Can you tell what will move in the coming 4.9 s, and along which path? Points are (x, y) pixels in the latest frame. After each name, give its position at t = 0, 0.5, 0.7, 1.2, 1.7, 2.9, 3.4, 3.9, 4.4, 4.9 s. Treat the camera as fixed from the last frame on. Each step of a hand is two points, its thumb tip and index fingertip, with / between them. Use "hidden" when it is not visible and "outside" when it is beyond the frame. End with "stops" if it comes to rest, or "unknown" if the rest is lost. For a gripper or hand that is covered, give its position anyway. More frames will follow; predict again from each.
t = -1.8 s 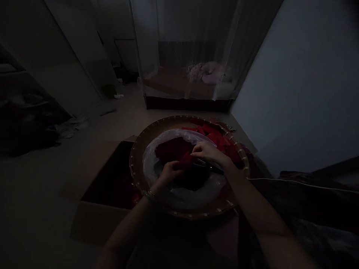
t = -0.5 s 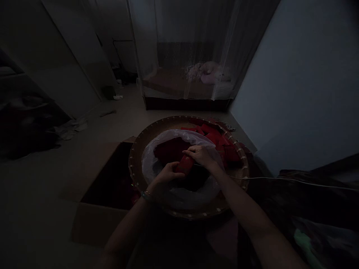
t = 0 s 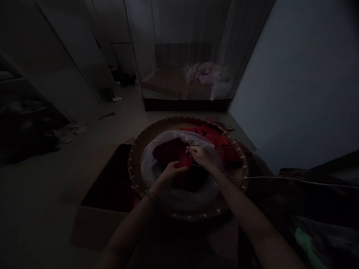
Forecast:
small red foil packet: (185, 161) (186, 170) (184, 171) (185, 171) (182, 166) (179, 166) (182, 164) (181, 166) (183, 166) (182, 171)
left hand: (189, 169)/(187, 166) (191, 182)/(189, 171) (190, 183)/(189, 171) (189, 183)/(188, 169) (188, 177)/(186, 164) (186, 173)/(183, 167) (187, 175)/(185, 170) (185, 172)/(183, 167) (186, 179)/(186, 170) (184, 167)/(185, 171)
right hand: (186, 149)/(186, 156) (193, 164)/(185, 167) (194, 167)/(187, 171) (187, 171)/(188, 172) (187, 160)/(185, 161) (179, 160)/(180, 159) (181, 153)/(184, 159) (190, 160)/(189, 163) (185, 159)/(187, 160) (178, 158)/(184, 163)

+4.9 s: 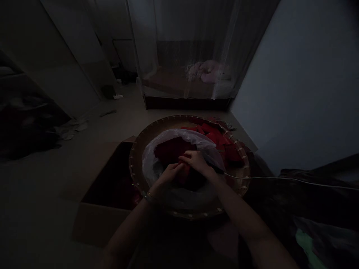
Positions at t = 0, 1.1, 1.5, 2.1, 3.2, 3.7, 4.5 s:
small red foil packet: (183, 170) (182, 163) (181, 161) (182, 158) hidden (180, 155) (175, 167)
left hand: (186, 166)/(186, 169) (187, 171)/(185, 167) (184, 168)/(181, 163) (173, 154)/(172, 162) unknown
right hand: (179, 157)/(186, 162) (186, 158)/(185, 156) (188, 155)/(188, 157) (187, 157)/(188, 154) (189, 158)/(186, 156) (196, 155)/(192, 153) (189, 180)/(187, 178)

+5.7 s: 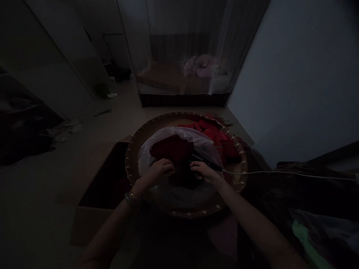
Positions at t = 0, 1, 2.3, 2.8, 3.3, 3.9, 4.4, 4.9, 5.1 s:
right hand: (191, 170)/(190, 168) (195, 156)/(192, 152) (191, 179)/(184, 172) (184, 176)/(180, 171) (189, 171)/(185, 168) (189, 167)/(187, 164) (181, 161)/(178, 159) (182, 165)/(178, 160) (180, 160)/(178, 160)

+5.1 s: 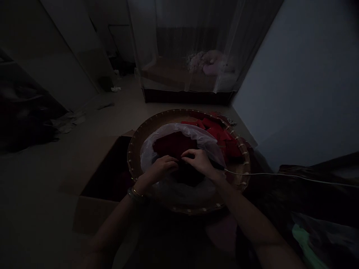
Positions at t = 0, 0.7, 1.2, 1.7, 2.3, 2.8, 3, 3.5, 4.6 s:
small red foil packet: (178, 162) (178, 162) (177, 159) (182, 158) (183, 156) (180, 156) (181, 156) (182, 159) (179, 154)
black corded heat sealer: (214, 164) (214, 164) (214, 164) hidden hidden hidden hidden hidden (204, 155)
left hand: (177, 169)/(178, 168) (177, 168)/(179, 168) (177, 163)/(177, 158) (182, 152)/(182, 153) (188, 165)/(186, 159) (187, 162)/(185, 158) (185, 156)/(185, 156) stops
right hand: (182, 157)/(180, 157) (183, 171)/(183, 169) (181, 165)/(180, 166) (185, 157)/(190, 161) (189, 153)/(191, 154) (187, 155)/(186, 147) (183, 152)/(183, 152) (182, 152)/(183, 152) (200, 160)/(198, 152)

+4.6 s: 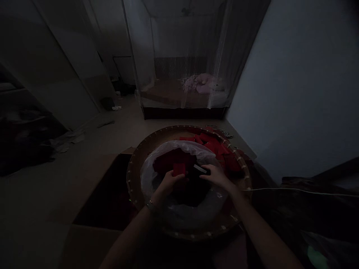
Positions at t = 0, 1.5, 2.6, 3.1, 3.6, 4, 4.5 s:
small red foil packet: (179, 170) (190, 177) (187, 172) (190, 175) (192, 173) hidden hidden
black corded heat sealer: (204, 171) (209, 167) (211, 169) (213, 174) (215, 181) (218, 186) (218, 186)
left hand: (185, 174)/(184, 171) (192, 192)/(191, 187) (189, 187)/(188, 182) (190, 192)/(190, 186) (191, 191)/(190, 185) (168, 163)/(165, 157) (171, 166)/(170, 163)
right hand: (200, 176)/(199, 167) (198, 166)/(196, 162) (201, 168)/(200, 165) (191, 162)/(190, 162) (198, 157)/(193, 162) (188, 167)/(186, 166) (182, 171)/(178, 170)

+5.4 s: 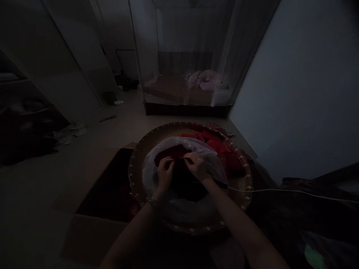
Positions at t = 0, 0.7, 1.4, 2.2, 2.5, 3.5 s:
small red foil packet: (178, 161) (180, 169) (185, 164) (184, 169) (186, 172) (185, 177)
left hand: (173, 162)/(173, 160) (176, 163)/(176, 162) (179, 167)/(179, 165) (177, 175)/(177, 171) (177, 178)/(178, 172) (182, 184)/(185, 174)
right hand: (185, 158)/(182, 159) (185, 164)/(178, 155) (191, 161)/(190, 163) (188, 169)/(186, 166) (188, 170)/(185, 170) (190, 169)/(184, 178)

